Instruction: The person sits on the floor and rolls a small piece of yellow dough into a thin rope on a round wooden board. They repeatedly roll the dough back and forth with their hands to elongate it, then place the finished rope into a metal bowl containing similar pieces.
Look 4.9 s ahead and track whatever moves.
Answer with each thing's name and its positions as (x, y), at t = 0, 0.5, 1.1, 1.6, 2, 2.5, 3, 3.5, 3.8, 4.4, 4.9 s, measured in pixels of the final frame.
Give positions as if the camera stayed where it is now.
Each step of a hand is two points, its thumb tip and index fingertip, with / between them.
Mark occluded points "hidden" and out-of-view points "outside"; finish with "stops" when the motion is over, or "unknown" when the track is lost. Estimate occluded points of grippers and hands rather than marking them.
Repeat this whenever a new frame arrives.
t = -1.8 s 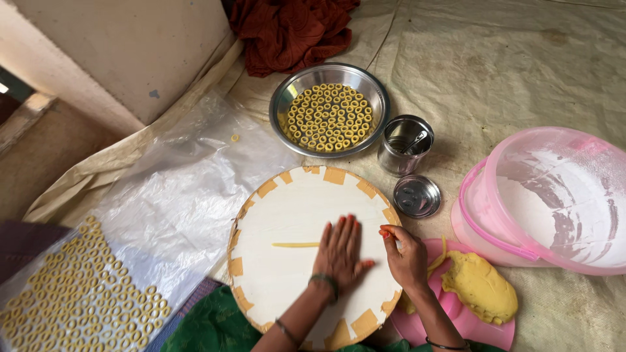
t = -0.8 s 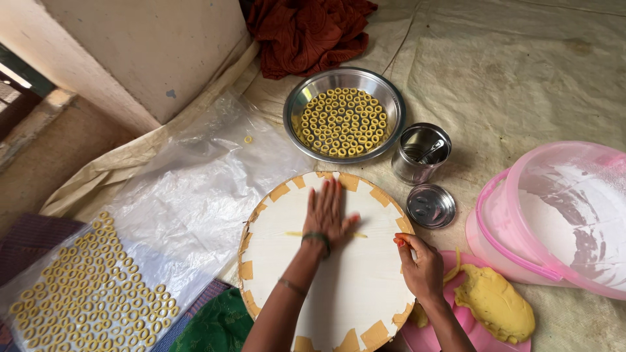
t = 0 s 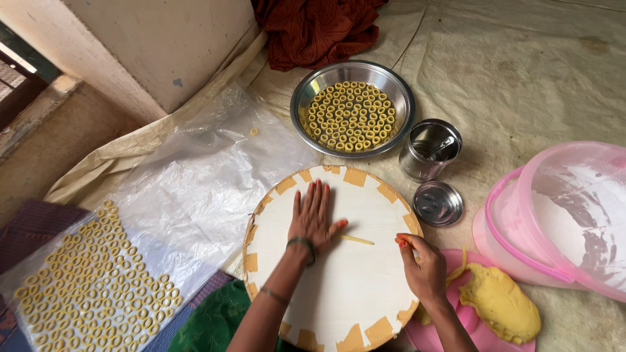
thin yellow dough rope: (334, 236) (331, 250) (333, 232) (330, 252) (329, 259) (332, 228) (327, 266) (330, 225) (329, 255) (331, 226) (330, 261)
left hand: (346, 220)/(324, 185) (352, 255)/(336, 214) (349, 215)/(330, 179) (352, 261)/(338, 220) (339, 259)/(320, 219) (342, 203)/(325, 169) (339, 278)/(322, 235) (344, 200)/(325, 167) (342, 260)/(331, 222) (367, 201)/(345, 169) (376, 288)/(364, 243)

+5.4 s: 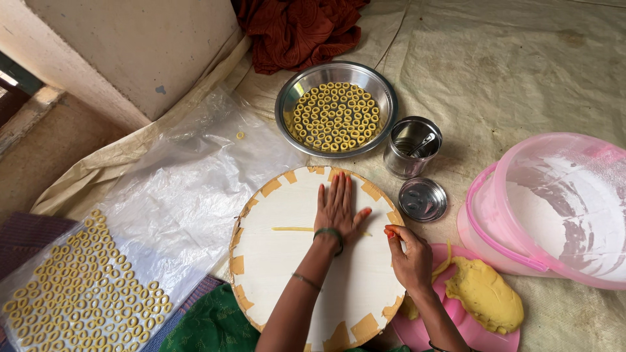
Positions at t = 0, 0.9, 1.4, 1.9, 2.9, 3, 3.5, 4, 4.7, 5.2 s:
thin yellow dough rope: (323, 230) (324, 242) (326, 247) (326, 247) (326, 242) (326, 252) (329, 229) (330, 265) (337, 236) (340, 252)
left hand: (371, 207)/(347, 175) (378, 222)/(358, 190) (354, 192)/(345, 176) (346, 193)/(350, 181) (381, 249)/(363, 213) (382, 275)/(365, 235) (386, 215)/(366, 184) (396, 308)/(374, 259) (404, 244)/(385, 206) (409, 279)/(392, 235)
right hand: (391, 233)/(389, 227) (392, 231)/(393, 219) (379, 270)/(341, 260) (373, 295)/(315, 296) (416, 231)/(409, 228) (425, 228)/(419, 225) (412, 224)/(406, 220) (405, 223)/(400, 222) (418, 219)/(415, 212) (422, 219)/(419, 214)

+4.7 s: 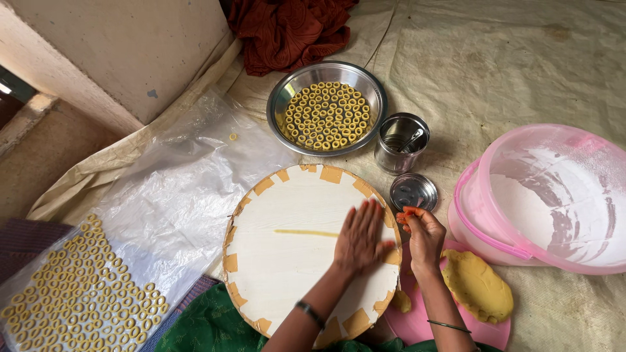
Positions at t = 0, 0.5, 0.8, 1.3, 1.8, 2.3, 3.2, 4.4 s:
thin yellow dough rope: (329, 234) (332, 248) (332, 222) (327, 260) (333, 223) (329, 263) (330, 254) (325, 273)
left hand: (395, 240)/(376, 203) (400, 273)/(382, 231) (384, 214)/(368, 181) (364, 302)/(346, 251) (366, 206)/(346, 174) (352, 292)/(333, 247) (353, 271)/(332, 230) (331, 294)/(313, 251)

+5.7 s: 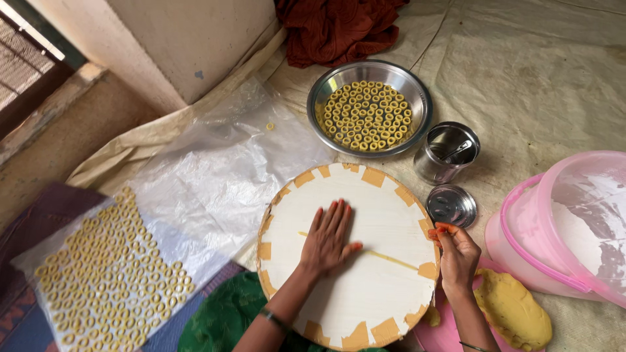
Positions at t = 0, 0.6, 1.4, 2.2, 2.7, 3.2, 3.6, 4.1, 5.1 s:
thin yellow dough rope: (358, 248) (354, 267) (355, 230) (354, 240) (352, 269) (359, 238) (357, 256) stops
left hand: (363, 243)/(347, 206) (342, 276)/(328, 233) (346, 208)/(331, 175) (374, 218)/(354, 185) (371, 280)/(354, 237) (382, 214)/(359, 182) (388, 262)/(375, 223) (392, 255)/(371, 217) (418, 277)/(399, 232)
right hand: (441, 231)/(438, 225) (437, 232)/(434, 228) (440, 230)/(436, 225) (474, 224)/(438, 220) (477, 226)/(441, 221) (477, 225)/(440, 220) (478, 225)/(440, 221) (481, 227)/(442, 221) (489, 228)/(451, 220)

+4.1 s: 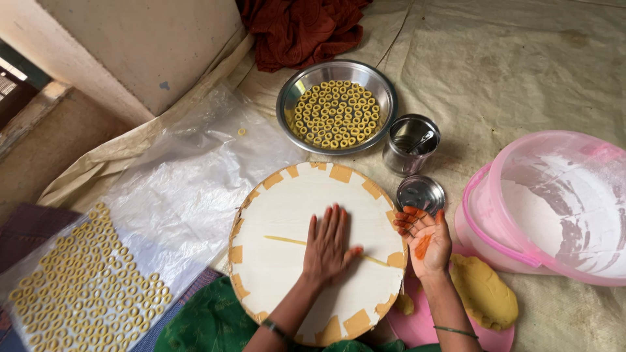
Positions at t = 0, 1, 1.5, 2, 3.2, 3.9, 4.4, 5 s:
thin yellow dough rope: (328, 247) (331, 247) (335, 233) (332, 256) (339, 239) (333, 259) (338, 228) (331, 265)
left hand: (362, 246)/(342, 211) (387, 266)/(368, 224) (393, 236)/(378, 200) (404, 290)/(387, 243) (421, 250)/(402, 212) (378, 294)/(360, 246) (373, 208)/(355, 175) (336, 279)/(321, 238)
right hand: (443, 213)/(408, 210) (451, 213)/(416, 208) (452, 209)/(418, 204) (456, 212)/(421, 208) (458, 208)/(422, 204) (460, 209)/(426, 205) (455, 206)/(421, 203) (452, 209)/(418, 206)

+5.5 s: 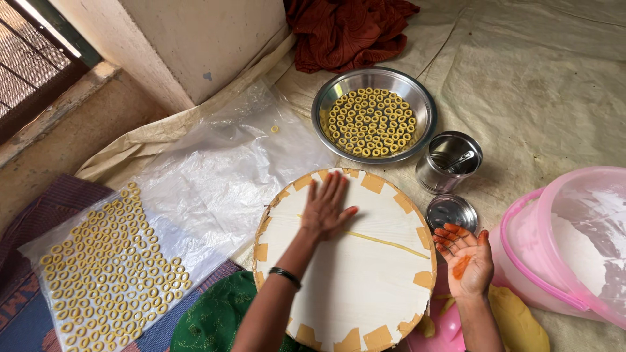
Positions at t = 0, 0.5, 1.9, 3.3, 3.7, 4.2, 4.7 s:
thin yellow dough rope: (363, 237) (347, 272) (349, 236) (346, 240) (339, 270) (348, 234) (341, 268)
left hand: (358, 210)/(344, 177) (327, 270)/(316, 230) (332, 207)/(316, 175) (365, 219)/(352, 185) (364, 274)/(350, 231) (390, 209)/(373, 175) (384, 280)/(367, 235)

